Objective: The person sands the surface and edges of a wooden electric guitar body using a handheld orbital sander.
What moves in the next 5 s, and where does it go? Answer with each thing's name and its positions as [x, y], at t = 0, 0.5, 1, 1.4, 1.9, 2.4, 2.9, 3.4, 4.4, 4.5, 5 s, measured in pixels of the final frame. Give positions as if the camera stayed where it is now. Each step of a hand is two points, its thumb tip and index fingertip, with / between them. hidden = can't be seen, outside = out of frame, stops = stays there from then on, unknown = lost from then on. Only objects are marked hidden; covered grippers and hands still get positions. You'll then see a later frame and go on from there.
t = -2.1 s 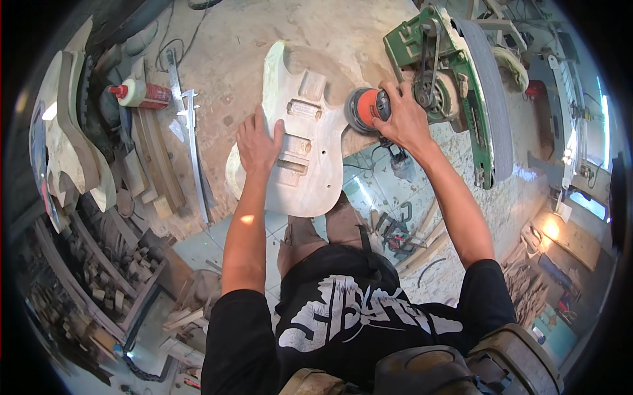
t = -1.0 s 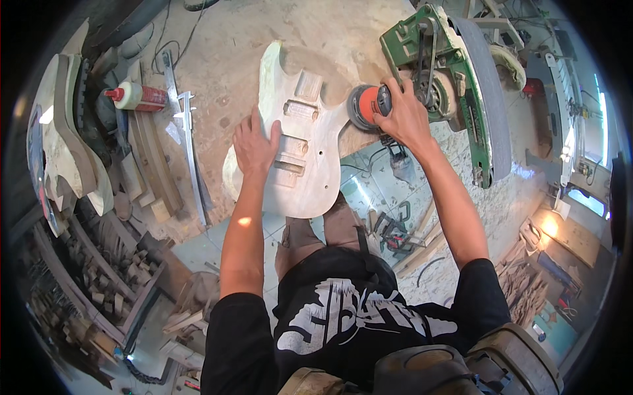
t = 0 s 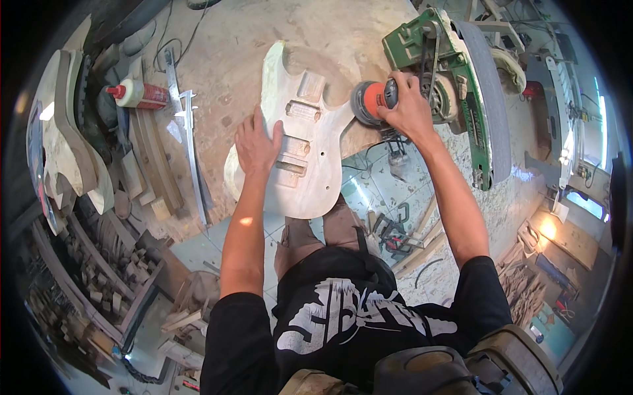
orange and black orbital sander: [375, 101] [387, 119] [363, 113] [358, 115] [355, 124] [357, 134] [355, 129] [352, 125] [372, 112] stops
right hand: [383, 109]/[393, 78] [391, 129]/[403, 99] [372, 125]/[380, 93] [368, 127]/[372, 95] [366, 134]/[367, 103] [363, 146]/[363, 115] [362, 141]/[359, 110] [358, 137]/[357, 104] [377, 122]/[384, 92] stops

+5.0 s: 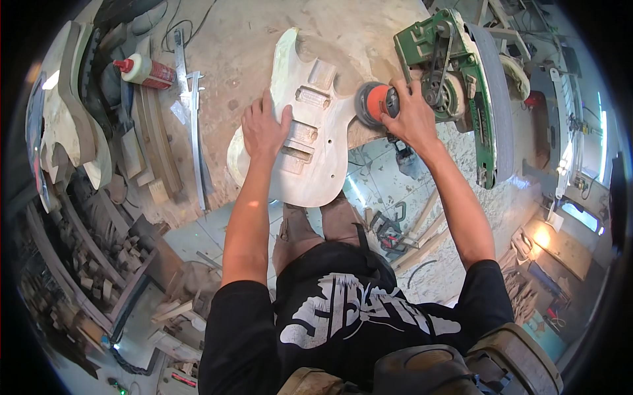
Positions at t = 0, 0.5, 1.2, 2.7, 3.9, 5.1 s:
orange and black orbital sander: [378, 104] [370, 117] [362, 127] [373, 118] [383, 100] [344, 118]
left hand: [288, 107]/[265, 88] [287, 108]/[265, 89] [285, 108]/[263, 89] [284, 109]/[261, 90] [284, 109]/[261, 91] [260, 112]/[245, 98]
right hand: [384, 114]/[390, 83] [375, 128]/[378, 96] [371, 136]/[369, 108] [379, 129]/[383, 99] [391, 110]/[399, 81] [349, 127]/[357, 94]

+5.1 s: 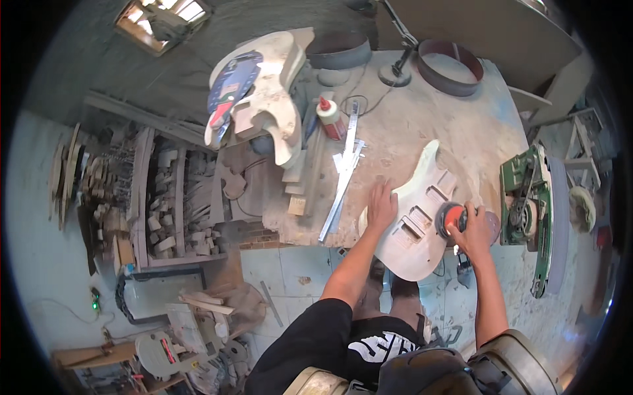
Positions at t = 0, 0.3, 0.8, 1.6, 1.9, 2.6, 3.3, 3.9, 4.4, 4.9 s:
orange and black orbital sander: [453, 219] [432, 247] [437, 227] [438, 241] [439, 239] [422, 255] [433, 245] [449, 214] [418, 265] [438, 236]
right hand: [454, 227]/[467, 204] [436, 259]/[447, 231] [444, 240]/[450, 210] [443, 253]/[450, 225] [443, 251]/[451, 224] [429, 274]/[433, 247] [437, 260]/[441, 234] [454, 223]/[458, 200] [415, 286]/[420, 264] [445, 245]/[450, 222]

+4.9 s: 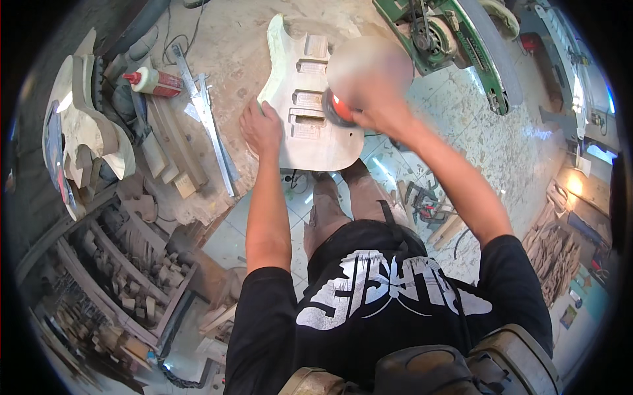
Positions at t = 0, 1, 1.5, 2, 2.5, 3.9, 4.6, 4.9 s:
orange and black orbital sander: [342, 106] [342, 107] [337, 146] [333, 74] [340, 138] [340, 155] [371, 148] [374, 141]
left hand: [266, 103]/[253, 97] [265, 103]/[252, 98] [266, 104]/[253, 99] [267, 103]/[255, 97] [269, 100]/[255, 98] [278, 102]/[257, 95] [290, 102]/[254, 95] [288, 101]/[254, 94]
right hand: [357, 110]/[346, 84] [354, 115]/[345, 88] [350, 164]/[332, 142] [348, 77]/[336, 51] [356, 156]/[337, 131] [359, 174]/[340, 154] [382, 163]/[378, 133] [385, 156]/[384, 125]

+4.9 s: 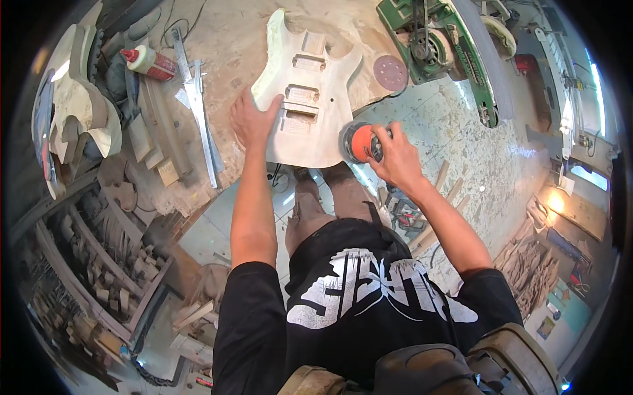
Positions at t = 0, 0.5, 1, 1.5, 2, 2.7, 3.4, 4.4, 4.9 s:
orange and black orbital sander: [363, 143] [356, 148] [350, 140] [353, 134] [354, 126] [354, 117] [364, 107] [361, 101] [362, 102]
right hand: [372, 158]/[374, 128] [367, 167]/[366, 135] [362, 159]/[360, 128] [364, 149]/[364, 117] [365, 142]/[367, 109] [363, 131]/[366, 99] [370, 118]/[376, 86] [368, 108]/[372, 77] [369, 110]/[373, 79]

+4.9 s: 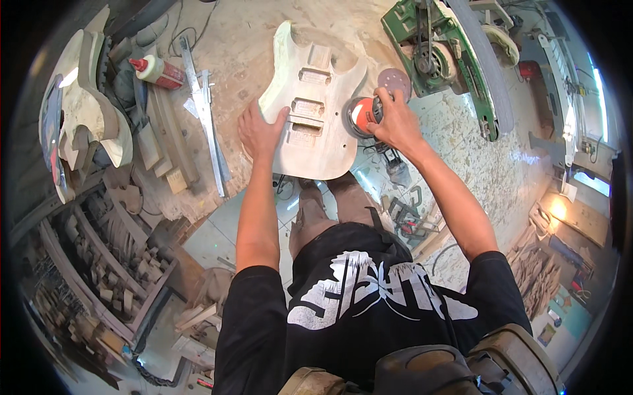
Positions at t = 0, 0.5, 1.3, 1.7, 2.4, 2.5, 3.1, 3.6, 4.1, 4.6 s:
orange and black orbital sander: [364, 116] [358, 119] [409, 170] [388, 173] [379, 149] [376, 143] [380, 144] [387, 142] [383, 140] [378, 138]
left hand: [287, 110]/[255, 99] [285, 112]/[253, 101] [292, 119]/[261, 90] [303, 122]/[265, 100] [298, 104]/[260, 92] stops
right hand: [371, 124]/[375, 94] [367, 127]/[370, 96] [411, 182]/[427, 154] [392, 187]/[402, 160] [384, 166]/[387, 140] [383, 159]/[386, 132] [386, 160]/[388, 133] [392, 155]/[393, 127] [389, 154]/[390, 126] [385, 152]/[383, 122]

